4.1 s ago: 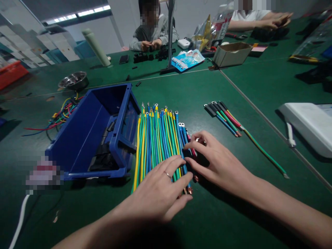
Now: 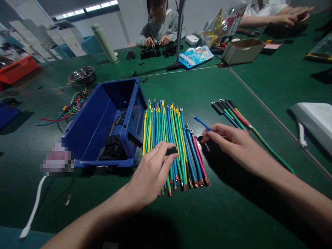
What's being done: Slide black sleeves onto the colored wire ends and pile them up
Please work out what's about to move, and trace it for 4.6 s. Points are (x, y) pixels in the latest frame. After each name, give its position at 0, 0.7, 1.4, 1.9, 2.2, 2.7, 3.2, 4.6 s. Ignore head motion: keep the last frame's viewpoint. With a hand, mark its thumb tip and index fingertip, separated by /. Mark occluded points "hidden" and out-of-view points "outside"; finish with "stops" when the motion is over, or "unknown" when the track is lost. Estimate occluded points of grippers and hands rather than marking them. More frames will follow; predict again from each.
short blue wire with ring terminal: (209, 129) (203, 143) (199, 148) (196, 152) (195, 153) (195, 152) (194, 147) (197, 147)
black sleeve: (172, 151) (172, 152) (173, 154) (177, 159) (177, 157) (180, 154) (183, 149) (187, 149)
left hand: (174, 155)/(178, 153) (175, 156)/(180, 153) (177, 157)/(182, 153) (181, 163)/(185, 157) (180, 162)/(184, 155) (180, 161)/(181, 136) (172, 154)/(177, 147) (173, 155)/(178, 151)
right hand: (205, 133)/(203, 141) (204, 147)/(205, 145) (201, 151)/(199, 147) (200, 155)/(198, 152) (198, 156)/(199, 155) (198, 154)/(198, 152) (202, 150)/(199, 146) (203, 149)/(199, 148)

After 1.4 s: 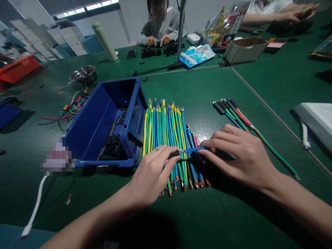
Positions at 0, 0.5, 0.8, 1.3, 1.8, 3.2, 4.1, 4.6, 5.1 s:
black sleeve: (174, 154) (178, 159) (178, 158) (180, 154) (184, 149) (187, 149) (186, 151) stops
left hand: (178, 158)/(182, 154) (181, 163)/(186, 157) (180, 162)/(185, 155) (180, 161)/(182, 136) (172, 154)/(177, 148) (174, 155)/(179, 151) (174, 156)/(182, 151) (173, 154)/(180, 148) (176, 157)/(181, 152)
right hand: (202, 152)/(200, 148) (201, 155)/(199, 152) (199, 157)/(200, 155) (199, 155)/(199, 152) (203, 151)/(200, 147) (204, 150)/(200, 148) (203, 152)/(191, 146) (204, 155)/(191, 150) (204, 154)/(191, 152)

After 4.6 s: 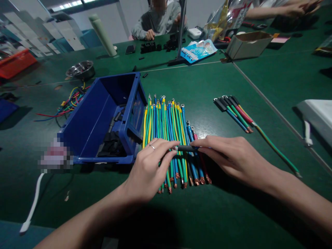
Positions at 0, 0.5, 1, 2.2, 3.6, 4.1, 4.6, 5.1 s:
left hand: (174, 151)/(181, 144) (176, 154)/(181, 149) (173, 154)/(177, 152) (174, 152)/(180, 160) (173, 151)/(178, 154) (173, 150)/(177, 160) (173, 151)/(175, 162) (173, 151)/(174, 163)
right hand: (205, 152)/(192, 147) (205, 151)/(192, 149) (205, 153)/(190, 148) (203, 156)/(194, 153) unknown

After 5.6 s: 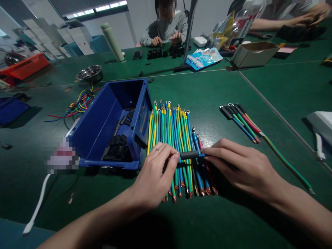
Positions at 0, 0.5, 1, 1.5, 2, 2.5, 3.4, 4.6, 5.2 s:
short blue wire with ring terminal: (200, 155) (207, 141) (216, 132) (216, 131) (222, 125) (231, 120) (235, 124) stops
black sleeve: (189, 155) (195, 137) (209, 122) (207, 120) (214, 115) (225, 112) stops
left hand: (176, 153)/(178, 165) (180, 161)/(184, 143) (185, 168)/(189, 147) unknown
right hand: (210, 159)/(201, 154) (215, 147)/(207, 140) (219, 139)/(214, 134) (223, 143)/(218, 137) (232, 134)/(227, 134) (229, 133)/(230, 133) (204, 158)/(196, 152) (204, 150)/(201, 143) (206, 152)/(204, 140)

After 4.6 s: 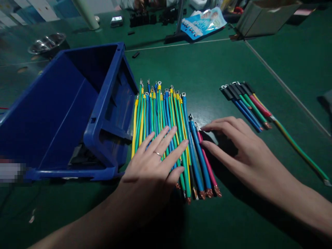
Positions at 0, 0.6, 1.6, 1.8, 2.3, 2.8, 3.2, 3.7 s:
short red wire with ring terminal: (206, 160) (207, 158) (217, 136) (217, 136) (223, 129) (205, 160) (209, 162) (205, 162)
left hand: (180, 164)/(186, 142) (178, 162)/(186, 143) (174, 160)/(185, 142) (173, 160)/(185, 143) (175, 163)/(186, 142) (173, 160)/(182, 180) (180, 171)/(190, 181) (176, 160)/(181, 179)
right hand: (205, 144)/(201, 134) (206, 145)/(205, 130) (218, 139)/(213, 133) (219, 137)/(213, 134) (227, 131)/(217, 129) (211, 163)/(200, 162) (209, 165)/(206, 166) (214, 165)/(205, 167)

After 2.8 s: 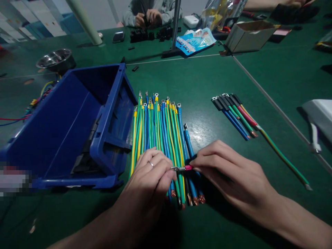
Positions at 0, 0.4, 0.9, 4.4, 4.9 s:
short red wire with ring terminal: (197, 167) (201, 169) (197, 170) (206, 161) (205, 161)
left hand: (168, 168)/(176, 187) (175, 179)/(184, 188) (170, 168)/(175, 186) unknown
right hand: (201, 170)/(191, 170) (200, 172)/(197, 174) (204, 172)/(196, 174) (199, 163)/(212, 170) (198, 162)/(210, 170)

